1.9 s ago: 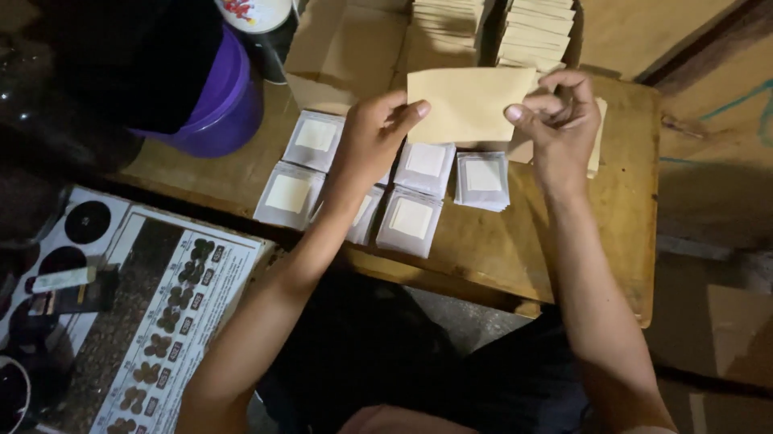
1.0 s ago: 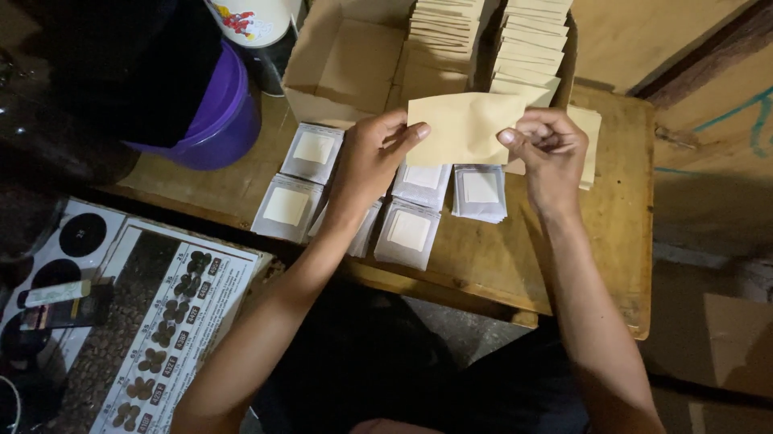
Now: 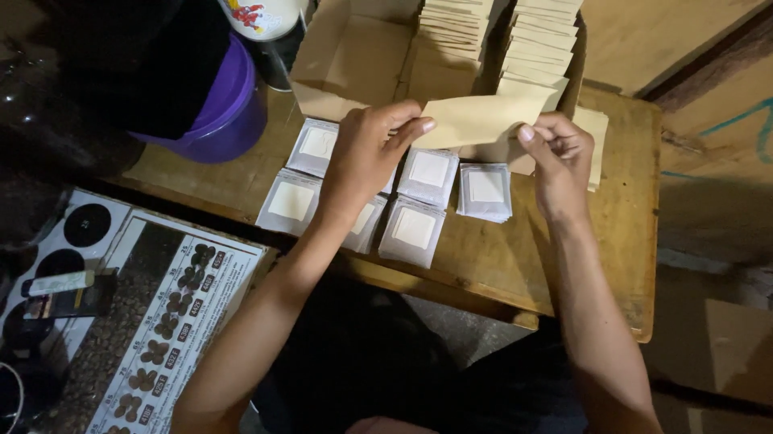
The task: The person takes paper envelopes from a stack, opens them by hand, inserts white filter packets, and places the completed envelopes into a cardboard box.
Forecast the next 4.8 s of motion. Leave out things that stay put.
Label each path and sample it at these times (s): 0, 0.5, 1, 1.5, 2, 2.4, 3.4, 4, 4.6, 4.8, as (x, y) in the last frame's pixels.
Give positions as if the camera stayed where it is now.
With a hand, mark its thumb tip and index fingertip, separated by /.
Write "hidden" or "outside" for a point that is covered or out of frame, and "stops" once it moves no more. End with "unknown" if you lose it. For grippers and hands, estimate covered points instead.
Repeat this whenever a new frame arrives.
tan paper envelope: (478, 122) (491, 123) (456, 142) (443, 134) (406, 117) (399, 118) (394, 132) (422, 150) (431, 149) (429, 150)
white filter packet: (486, 188) (486, 188) (486, 188) (486, 188) (486, 188) (477, 193) (506, 200) (493, 205) (492, 200) (484, 198)
left hand: (432, 125)/(423, 136) (443, 146)/(443, 134) (461, 155)/(379, 80) (452, 158)/(391, 90) (417, 120)/(357, 72) (408, 122)/(347, 77) (397, 128)/(344, 95) (422, 132)/(381, 118) (452, 145)/(380, 119) (442, 140)/(379, 125)
right hand: (516, 127)/(513, 125) (528, 134)/(517, 119) (473, 175)/(463, 156) (453, 193)/(448, 157) (522, 141)/(523, 132) (485, 193)/(517, 192) (526, 198)/(543, 187) (495, 187)/(514, 188) (486, 184)/(505, 181) (485, 179)/(506, 168)

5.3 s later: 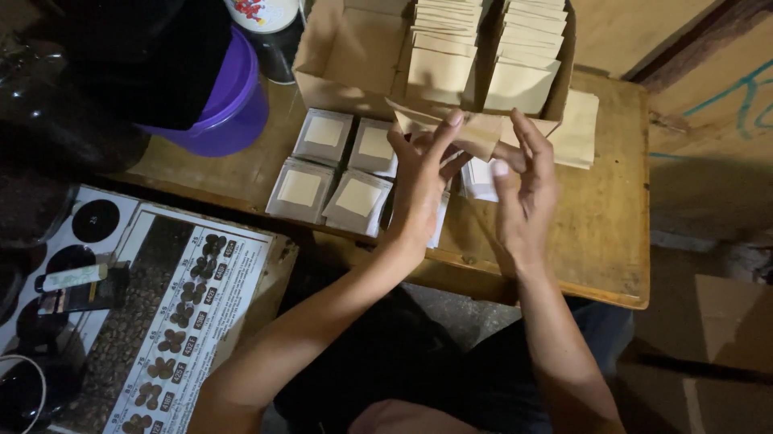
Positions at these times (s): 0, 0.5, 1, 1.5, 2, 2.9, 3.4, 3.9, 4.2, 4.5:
tan paper envelope: (447, 125) (504, 142) (496, 159) (493, 82) (450, 56) (441, 79) (440, 66) stops
left hand: (461, 109)/(401, 113) (478, 136)/(473, 101) (485, 134)/(483, 127) (473, 56)/(473, 45) (430, 29)/(436, 14) (408, 78)/(417, 58) (408, 74)/(415, 52) (413, 72)/(399, 39) (419, 80)/(406, 49) (437, 93)/(425, 62)
right hand: (494, 159)/(523, 114) (547, 125)/(559, 85) (533, 133)/(550, 119) (553, 59)/(564, 59) (510, 31)/(502, 28) (496, 81)/(487, 57) (506, 60)/(497, 54) (648, 45)/(651, 45) (614, 103)/(639, 98) (595, 126)/(626, 119)

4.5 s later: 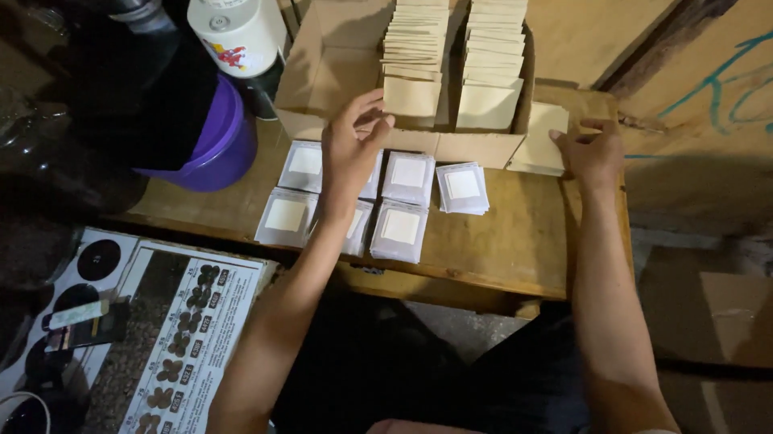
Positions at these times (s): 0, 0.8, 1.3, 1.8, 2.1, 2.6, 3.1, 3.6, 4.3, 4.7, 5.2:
tan paper envelope: (542, 137) (573, 92) (444, 80) (414, 82) (418, 78) (397, 81) (411, 82) (411, 87) (410, 97) (418, 98) (419, 93)
left hand: (393, 120)/(381, 94) (415, 132)/(409, 112) (448, 150)/(440, 142) (408, 125)/(404, 125) (403, 120)/(399, 133) (395, 115)/(393, 116) (394, 111)/(396, 119) (397, 115)/(397, 121) (404, 137)/(386, 145) (418, 130)/(388, 154) (408, 121)/(385, 152)
right hand: (560, 135)/(589, 127) (608, 106)/(625, 131) (478, 106)/(501, 80) (477, 102)/(496, 75) (480, 114)/(502, 75) (469, 123)/(491, 97) (467, 125)/(483, 108) (475, 124)/(478, 126) (473, 136)/(472, 115) (471, 131)/(476, 120) (472, 132)/(472, 123)

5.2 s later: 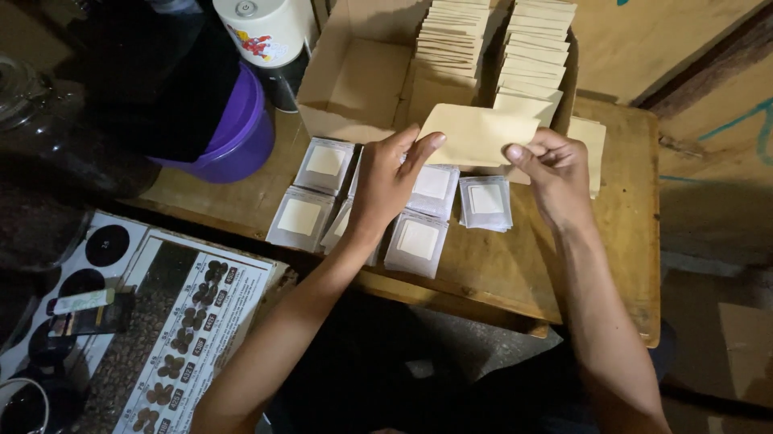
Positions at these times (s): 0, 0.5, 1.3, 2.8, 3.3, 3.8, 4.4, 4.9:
tan paper envelope: (476, 135) (479, 139) (496, 115) (419, 132) (405, 128) (405, 128) (404, 131) (427, 145)
white filter packet: (486, 199) (486, 199) (486, 199) (486, 199) (486, 199) (493, 200) (514, 194) (510, 188)
left hand: (442, 138)/(413, 168) (446, 142)/(413, 169) (448, 147)/(427, 108) (442, 148)/(367, 115) (434, 132)/(356, 110) (426, 134)/(358, 110) (421, 127)/(360, 109) (435, 139)/(385, 122)
right hand: (508, 151)/(509, 140) (524, 143)/(515, 145) (542, 130)/(528, 132) (452, 189)/(447, 167) (506, 181)/(517, 176) (481, 217)/(522, 197) (503, 206)/(524, 204) (508, 186)/(516, 192)

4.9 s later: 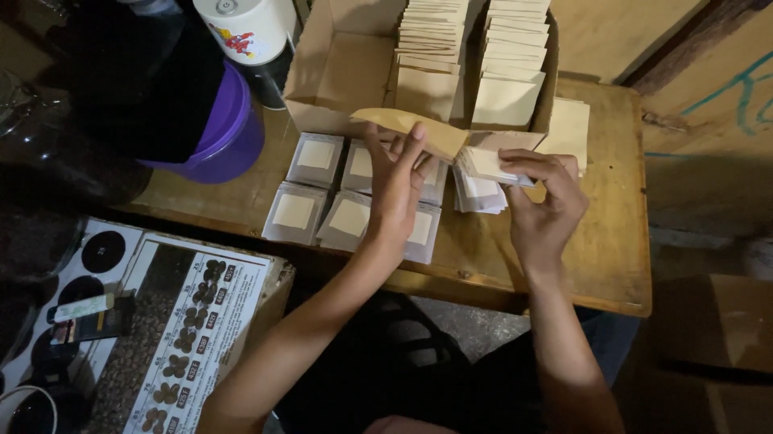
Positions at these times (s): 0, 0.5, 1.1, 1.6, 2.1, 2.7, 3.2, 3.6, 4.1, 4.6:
tan paper envelope: (413, 130) (431, 137) (422, 135) (427, 139) (453, 154) (472, 191) (467, 158) (416, 85) (409, 113) (416, 88)
white filter packet: (495, 166) (495, 175) (479, 173) hidden hidden hidden hidden hidden hidden hidden
left hand: (421, 123)/(372, 111) (452, 142)/(373, 115) (440, 131)/(370, 113) (435, 136)/(376, 122) (466, 146)/(402, 130) (489, 169)/(484, 156) (442, 129)/(444, 118) (395, 50)/(396, 28) (381, 101)/(391, 82) (381, 106)/(383, 82)
right hand: (493, 164)/(502, 170) (494, 169)/(492, 165) (479, 173)/(481, 167) (479, 174)/(503, 159) (467, 172)/(502, 129) (493, 182)/(518, 119) (515, 133)/(522, 135) (472, 51)/(478, 54) (452, 99)/(448, 93) (489, 107)/(471, 85)

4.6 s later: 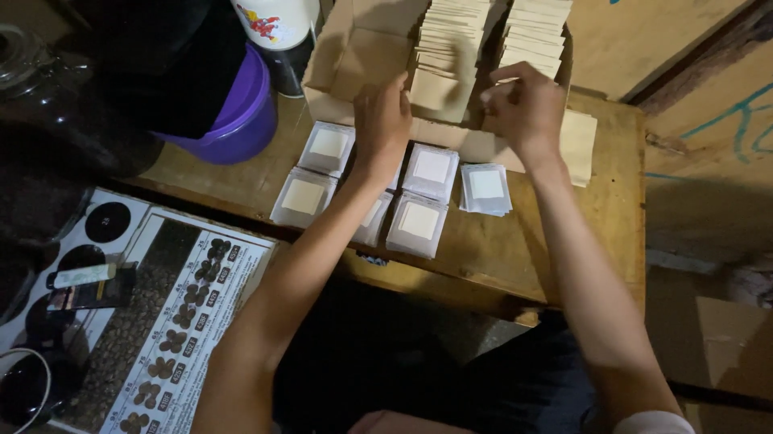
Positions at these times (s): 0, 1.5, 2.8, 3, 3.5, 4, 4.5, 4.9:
tan paper envelope: (576, 147) (625, 105) (478, 94) (479, 98) (484, 102) (487, 104) (482, 106) (481, 110)
left hand: (401, 97)/(405, 74) (410, 110)/(404, 85) (429, 100)/(421, 126) (437, 104)/(429, 125) (439, 106)/(432, 123) (442, 108)/(442, 121) (437, 112)/(435, 126) (435, 116)/(436, 126)
right hand: (506, 106)/(491, 83) (626, 120)/(636, 124) (504, 111)/(529, 78) (504, 117)/(530, 83) (505, 117)/(534, 95) (509, 114)/(539, 101) (505, 117)/(539, 100) (506, 119)/(544, 117)

